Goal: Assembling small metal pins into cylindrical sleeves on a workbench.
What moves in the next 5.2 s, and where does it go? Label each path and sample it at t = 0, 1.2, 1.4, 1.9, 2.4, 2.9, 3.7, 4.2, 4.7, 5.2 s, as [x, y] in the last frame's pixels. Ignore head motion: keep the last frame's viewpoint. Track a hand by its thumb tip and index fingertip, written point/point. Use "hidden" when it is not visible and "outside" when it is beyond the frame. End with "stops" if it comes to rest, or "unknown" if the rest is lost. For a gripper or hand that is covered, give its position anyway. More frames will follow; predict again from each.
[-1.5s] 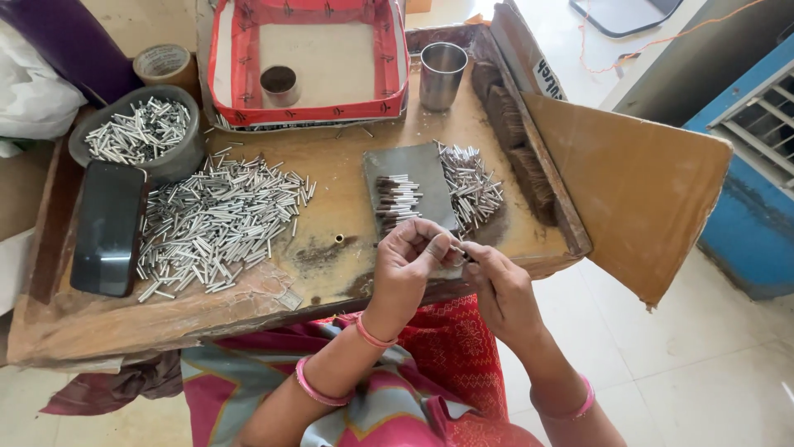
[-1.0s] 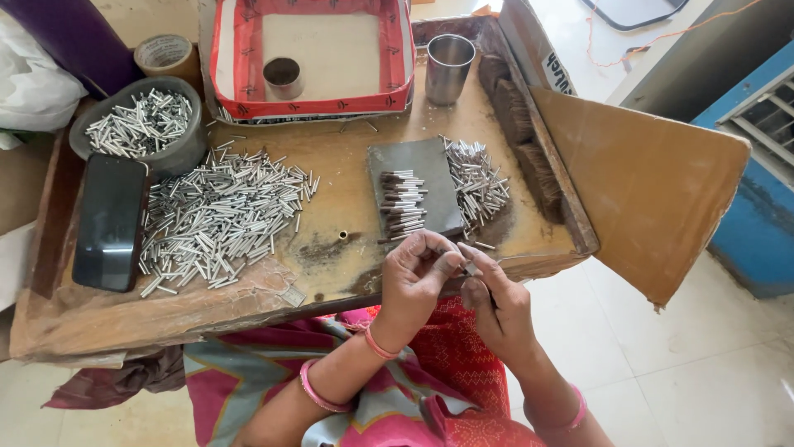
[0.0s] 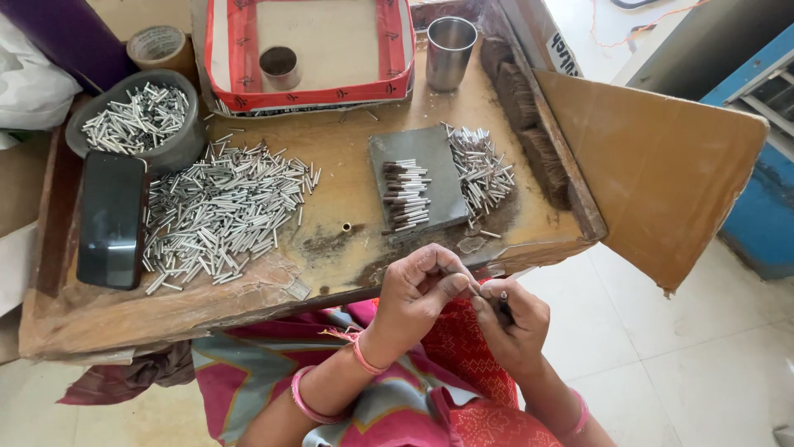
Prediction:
black tweezers: [502, 309] [519, 233] [528, 228] [516, 258] [503, 288] [499, 307] [499, 303] [505, 312] [501, 300] [485, 232]
small metal sleeve with bristles: [475, 289] [426, 207] hidden hidden hidden hidden hidden hidden hidden hidden
small metal sleeve with bristles: hidden hidden [496, 215] [483, 227] [477, 255] [469, 275] [482, 290] [484, 298] [471, 289] [415, 209]
left hand: [465, 281]/[462, 278] [445, 216]/[444, 200] [489, 217]/[486, 209] [475, 217]/[473, 218] [467, 247]/[465, 247] [460, 267]/[458, 263] [471, 289]/[467, 280] [476, 291]/[471, 285] [460, 291]/[457, 282] [416, 211]/[412, 200]
right hand: [479, 296]/[484, 294] [495, 229]/[501, 220] [497, 219]/[501, 214] [497, 244]/[486, 217] [485, 269]/[476, 231] [477, 288]/[467, 261] [475, 293]/[475, 292] [481, 298]/[481, 298] [482, 283]/[478, 287] [478, 229]/[486, 223]

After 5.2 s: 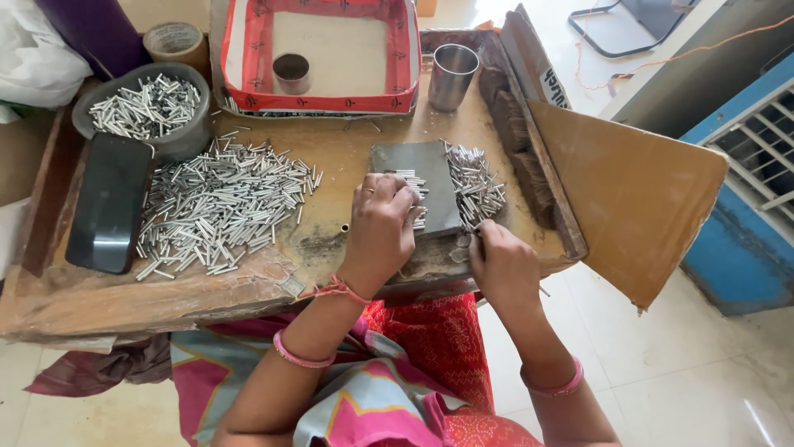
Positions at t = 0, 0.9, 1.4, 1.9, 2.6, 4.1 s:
black tweezers: [479, 241] [503, 261] [507, 259] [507, 247] [497, 263] [497, 299]
small metal sleeve with bristles: hidden [482, 221] [484, 221] [471, 195] [477, 221] [476, 275]
left hand: [418, 213]/[416, 203] [468, 210]/[469, 210] [473, 204]/[471, 209] [463, 194]/[464, 195] [467, 223]/[466, 222] [468, 270]/[466, 265]
right hand: [472, 237]/[480, 233] [494, 241]/[486, 217] [494, 240]/[490, 217] [490, 229]/[490, 195] [479, 244]/[480, 211] [475, 283]/[480, 282]

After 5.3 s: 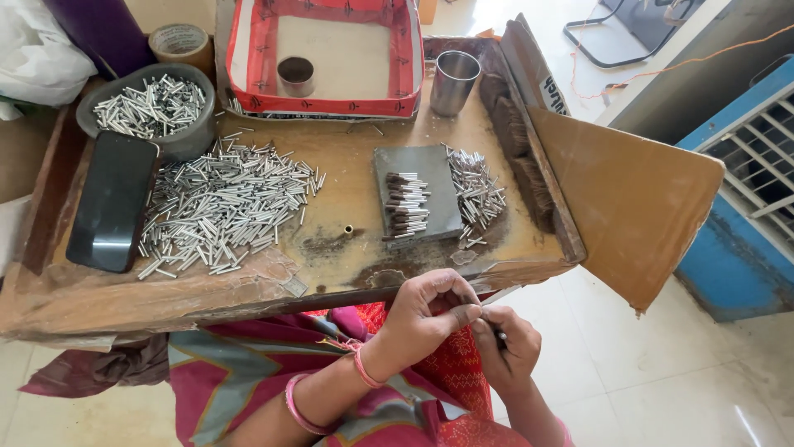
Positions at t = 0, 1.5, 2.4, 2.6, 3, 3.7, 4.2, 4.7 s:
black tweezers: [499, 339] [503, 330] [471, 325] [469, 324] [464, 328] [485, 318] [496, 325] [494, 321]
small metal sleeve with bristles: [481, 313] [483, 305] [470, 304] stops
left hand: [475, 312]/[470, 309] [482, 292]/[481, 294] [466, 289]/[466, 289] stops
right hand: [477, 318]/[479, 316] [484, 314]/[480, 313] [451, 315]/[450, 312] [449, 316]/[448, 314] [447, 319]/[443, 311] [466, 311]/[463, 311] [474, 318]/[473, 317] [475, 310]/[470, 311]

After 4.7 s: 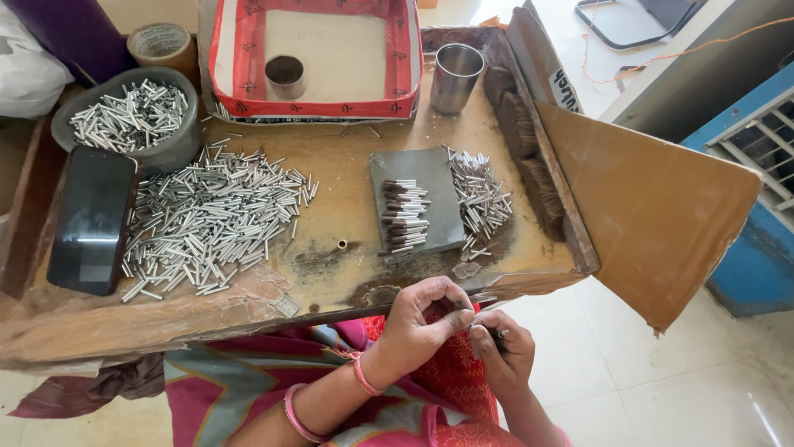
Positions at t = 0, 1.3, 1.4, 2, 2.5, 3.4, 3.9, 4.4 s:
black tweezers: [498, 339] [487, 329] [486, 332] [495, 332] [494, 331] [501, 269] [474, 273] hidden
small metal sleeve with bristles: hidden hidden hidden hidden hidden [476, 249] [458, 256] [449, 291]
left hand: [470, 316]/[465, 312] [466, 308]/[461, 301] [466, 307]/[461, 301] [469, 315]/[468, 308] [466, 308]/[462, 300] [468, 255]/[463, 241] [445, 245]/[446, 243] [438, 284]/[438, 278]
right hand: [478, 328]/[473, 328] [466, 322]/[469, 317] [463, 324]/[468, 318] [469, 321]/[472, 316] [472, 317]/[476, 312] [478, 253]/[485, 245] [479, 279]/[466, 245] [461, 305]/[455, 265]

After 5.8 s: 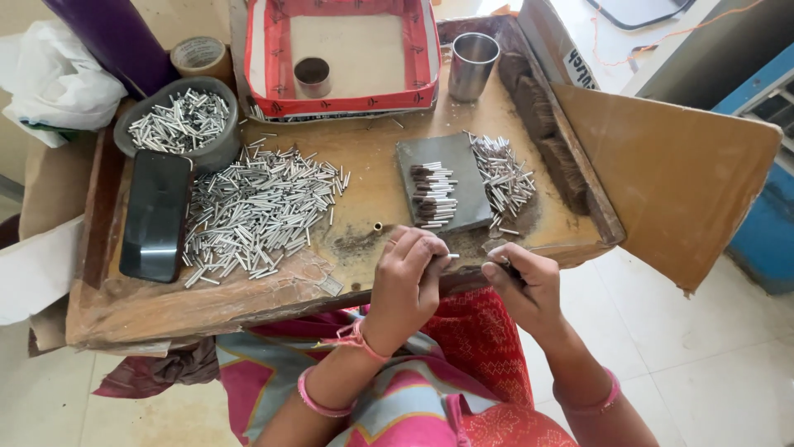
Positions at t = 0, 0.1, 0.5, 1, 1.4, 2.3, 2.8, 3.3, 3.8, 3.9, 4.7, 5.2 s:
black tweezers: [512, 273] [504, 258] [464, 219] [465, 207] [466, 210] [463, 209] [461, 208] [464, 196] [462, 188] [462, 186] [459, 193] [457, 192]
small metal sleeve with bristles: [450, 256] [443, 234] hidden hidden hidden hidden hidden hidden hidden hidden hidden hidden
left hand: [444, 260]/[443, 252] [437, 242]/[436, 230] [426, 229]/[425, 216] [425, 231]/[429, 213] [424, 234]/[429, 214] [426, 231]/[430, 199] [425, 228]/[431, 202] [430, 226]/[430, 205] [431, 225]/[430, 201] [431, 225]/[429, 198] [431, 227]/[428, 203] [431, 226]/[423, 189]
right hand: [484, 266]/[489, 265] [480, 247]/[482, 241] [453, 216]/[453, 207] [452, 210]/[449, 197] [454, 212]/[451, 200] [451, 209]/[451, 197] [453, 216]/[447, 201] [450, 198]/[453, 188] [448, 190]/[449, 177] [449, 190]/[449, 176] [453, 196]/[453, 186] [452, 197]/[448, 185]

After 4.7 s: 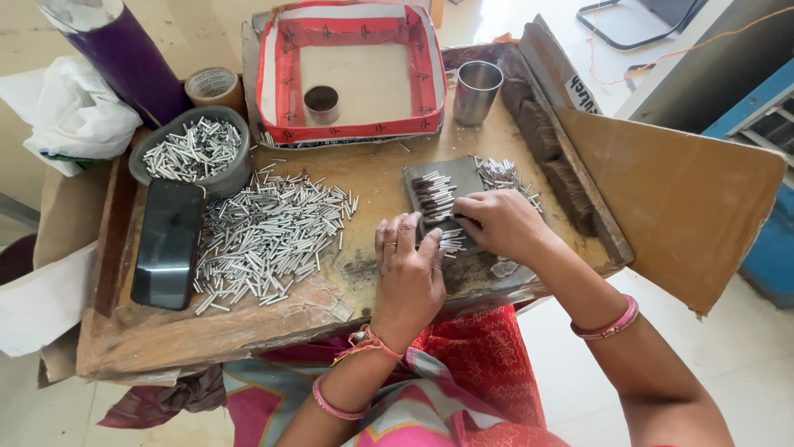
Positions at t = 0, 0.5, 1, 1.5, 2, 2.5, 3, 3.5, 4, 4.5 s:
black tweezers: [468, 220] [466, 219] [466, 201] [462, 203] [457, 194] [461, 186] [460, 190] [457, 181] [463, 182] [456, 173]
right hand: [461, 222]/[462, 213] [460, 224]/[456, 212] [457, 222]/[455, 206] [453, 214]/[450, 198] [450, 205]/[448, 191] [450, 201]/[447, 185] [450, 202]/[449, 186] [447, 191]/[442, 171] [453, 200]/[448, 180] [447, 182]/[446, 169]

